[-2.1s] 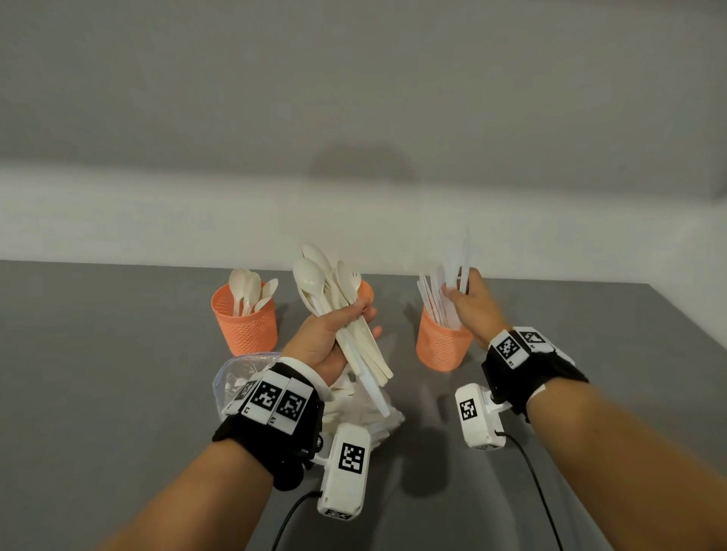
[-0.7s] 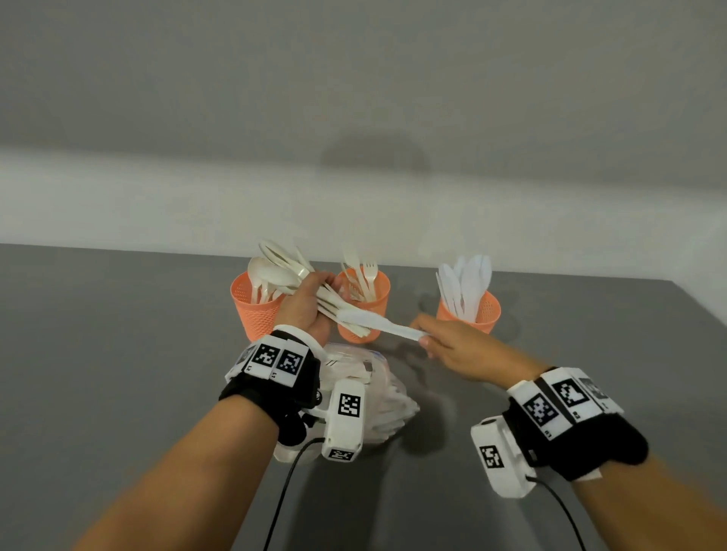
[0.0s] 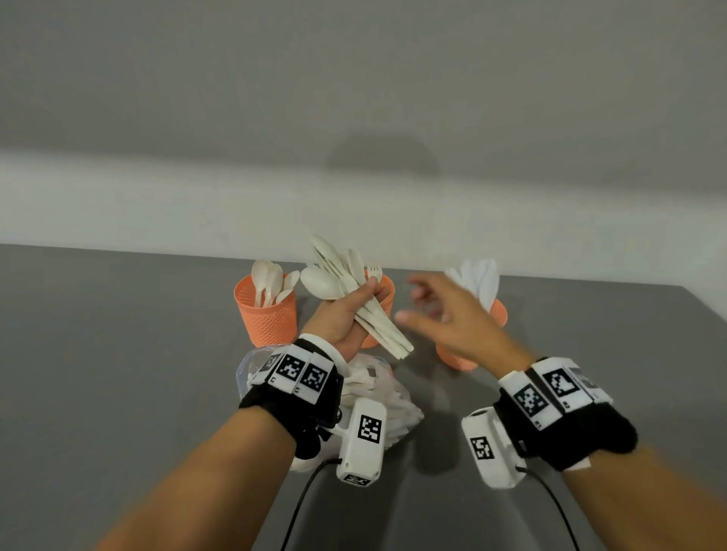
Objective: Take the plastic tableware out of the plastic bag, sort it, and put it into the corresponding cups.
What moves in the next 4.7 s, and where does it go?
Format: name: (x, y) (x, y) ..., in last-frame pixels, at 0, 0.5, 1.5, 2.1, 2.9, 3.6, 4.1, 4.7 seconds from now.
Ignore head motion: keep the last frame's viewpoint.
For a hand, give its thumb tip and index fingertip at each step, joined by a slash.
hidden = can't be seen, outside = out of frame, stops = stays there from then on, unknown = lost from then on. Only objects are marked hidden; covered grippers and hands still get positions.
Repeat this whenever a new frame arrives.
bunch of white plastic cutlery: (353, 298) (373, 292) (366, 307) (358, 297) (331, 314) (326, 304) (327, 296) (332, 309)
small bunch of white plastic forks: hidden hidden hidden hidden hidden (368, 284) (366, 283) (349, 271)
left hand: (377, 280)/(380, 283) (390, 279)/(402, 283) (390, 293)/(398, 280) (389, 288)/(388, 281) (357, 305)/(365, 293) (352, 294)/(366, 287) (341, 274)/(368, 276) (335, 272)/(373, 275)
right hand: (400, 311)/(402, 277) (390, 333)/(378, 334) (402, 294)/(400, 297) (467, 270)/(474, 241) (356, 297)/(366, 313) (345, 307)/(345, 295) (345, 307)/(347, 301) (334, 296)/(341, 304)

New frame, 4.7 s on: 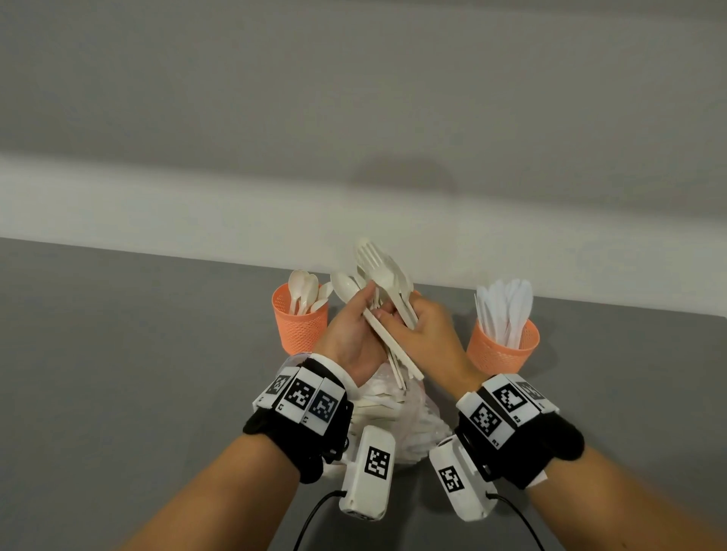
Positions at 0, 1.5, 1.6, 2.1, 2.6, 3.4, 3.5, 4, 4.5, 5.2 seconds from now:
bunch of white plastic cutlery: (370, 320) (336, 298) (341, 300) (346, 311) (342, 304) (317, 296) (317, 297) (317, 297) (304, 288) (347, 236)
small bunch of white plastic forks: (390, 284) (385, 303) (385, 303) hidden hidden hidden hidden hidden hidden hidden
white plastic fork: hidden hidden hidden (353, 296) (347, 285) (411, 250) (404, 271) hidden hidden hidden
left hand: (375, 284)/(411, 290) (358, 303)/(369, 301) (360, 307)/(369, 303) (361, 310)/(373, 301) (366, 329)/(375, 305) (330, 289)/(344, 285) (321, 283)/(341, 287) (336, 294)/(335, 285) (326, 313)/(322, 297) (302, 311)/(271, 257)
right hand: (374, 308)/(381, 315) (383, 247)/(388, 234) (359, 243)/(363, 229) (363, 266)/(362, 243) (333, 299)/(346, 297) (412, 247)/(412, 250) (409, 269)/(407, 272) (326, 273)/(339, 295) (264, 287)/(279, 270) (332, 215)/(346, 207)

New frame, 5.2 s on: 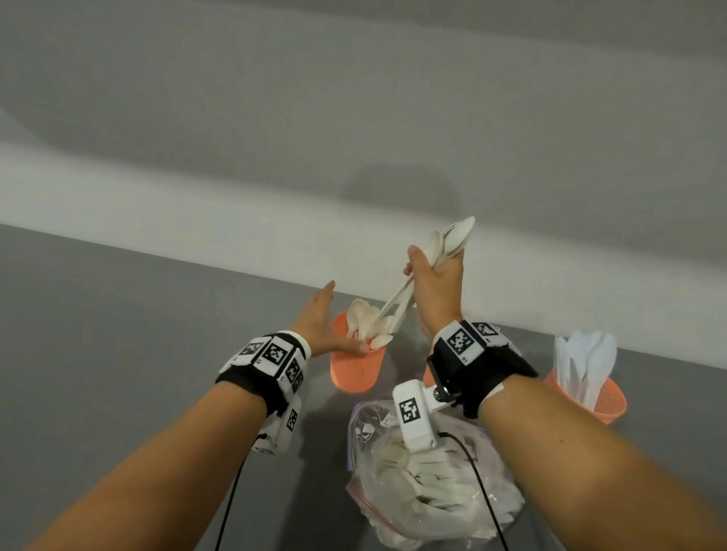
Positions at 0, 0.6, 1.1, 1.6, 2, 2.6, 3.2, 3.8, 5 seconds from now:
clear plastic zip bag: (429, 471) (429, 471) (429, 471) (422, 479) (409, 472) (409, 487) (394, 476) outside outside
bunch of white plastic cutlery: (426, 273) (372, 285) (347, 333) (347, 333) (347, 333) hidden hidden hidden hidden
bunch of white plastic cutlery: hidden hidden hidden hidden (404, 467) (413, 447) (488, 387) (450, 423) (401, 375)
left hand: (366, 348)/(331, 284) (371, 360)/(335, 295) (369, 361)/(319, 296) (400, 453)/(395, 436) (368, 470)/(375, 407) (355, 486)/(367, 412) (335, 464)/(333, 406) (492, 412)/(489, 395) (422, 351)/(416, 346)
right hand: (413, 249)/(429, 243) (349, 273)/(365, 261) (358, 296)/(345, 290) (432, 473)/(419, 451) (417, 507)/(412, 444) (418, 481)/(413, 449) (462, 370)/(465, 360) (424, 451)/(406, 410) (489, 422)/(480, 428)

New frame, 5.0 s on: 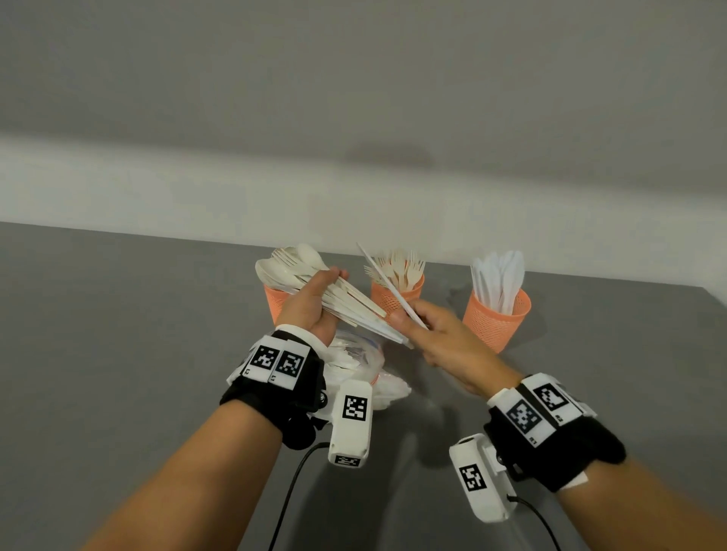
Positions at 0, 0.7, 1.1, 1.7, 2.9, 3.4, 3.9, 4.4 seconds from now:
bunch of white plastic cutlery: (324, 292) (321, 291) (329, 290) (394, 311) (372, 305) (333, 285) (327, 292) (329, 295)
small bunch of white plastic knives: (393, 287) (391, 319) (429, 327) (550, 219) hidden hidden hidden hidden
left hand: (340, 271)/(334, 267) (342, 273)/(339, 276) (344, 267)/(340, 272) (409, 287)/(411, 287) (390, 285)/(407, 283) (356, 266)/(370, 268) (347, 293)/(352, 279) (351, 289)/(354, 276)
right hand: (390, 315)/(389, 325) (400, 338)/(387, 341) (443, 347)/(434, 359) (529, 240)/(522, 236) (388, 301)/(390, 291) (373, 318)/(367, 300) (376, 324)/(367, 310) (377, 298)/(387, 290)

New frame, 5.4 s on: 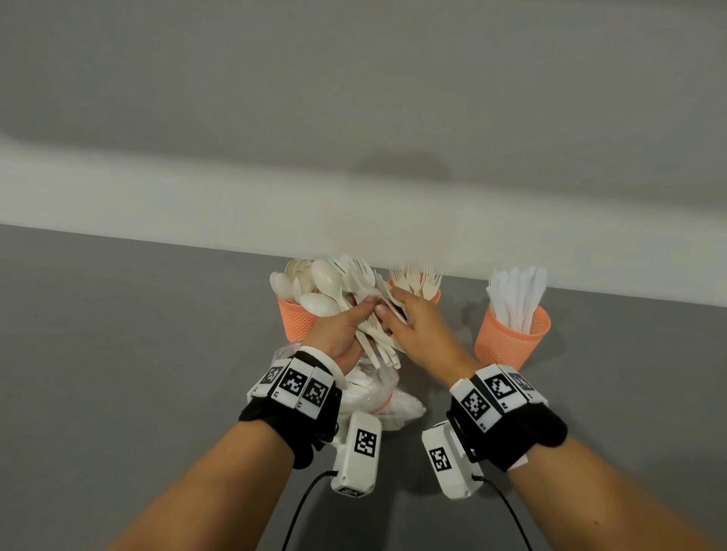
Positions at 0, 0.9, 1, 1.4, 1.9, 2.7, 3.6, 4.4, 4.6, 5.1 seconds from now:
clear plastic zip bag: (363, 392) (363, 392) (363, 392) (363, 392) (363, 392) (363, 392) (363, 392) (363, 392) (363, 392) (309, 380)
bunch of white plastic cutlery: (350, 307) (343, 313) (343, 311) (335, 309) (335, 301) (327, 277) (335, 257) (308, 287) stops
small bunch of white plastic forks: (390, 299) (430, 257) (449, 233) (426, 266) (405, 286) hidden hidden hidden hidden hidden
left hand: (374, 296)/(386, 292) (365, 293)/(371, 293) (364, 296)/(371, 290) (361, 300)/(376, 284) (354, 284)/(370, 271) (328, 252)/(345, 297) (304, 289)/(287, 262) (276, 251)/(290, 257) (276, 256)/(286, 261) (302, 356)/(297, 367)
right hand: (375, 302)/(371, 295) (417, 259)/(411, 256) (433, 237)/(430, 227) (411, 261)/(415, 247) (398, 242)/(405, 210) (312, 290)/(304, 271) (300, 262)/(318, 252) (322, 227)/(313, 220) (308, 260)/(305, 251) (341, 382)/(338, 378)

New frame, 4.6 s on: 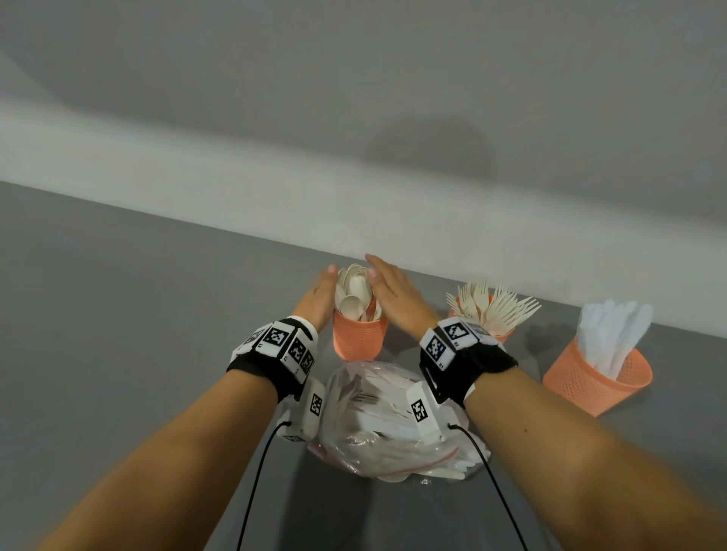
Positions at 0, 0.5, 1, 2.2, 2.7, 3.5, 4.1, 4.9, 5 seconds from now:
clear plastic zip bag: (389, 423) (380, 417) (390, 421) (398, 426) (389, 427) (397, 417) (414, 446) stops
bunch of white plastic cutlery: hidden hidden (382, 417) (401, 408) (404, 405) (484, 343) (463, 370) (426, 358) (424, 357)
left hand: (335, 263)/(341, 266) (357, 380)/(348, 390) (348, 425)/(356, 367) (380, 446)/(369, 362) (367, 393)/(379, 377) (349, 420)/(341, 359) (486, 402)/(489, 388) (456, 350)/(480, 356) (451, 349)/(474, 351)
right hand: (369, 270)/(364, 257) (400, 417)/(396, 411) (401, 466)/(401, 421) (397, 448)/(400, 404) (408, 433)/(409, 396) (462, 339)/(467, 320) (436, 363)/(428, 351) (442, 383)/(448, 377) (443, 382)/(445, 375)

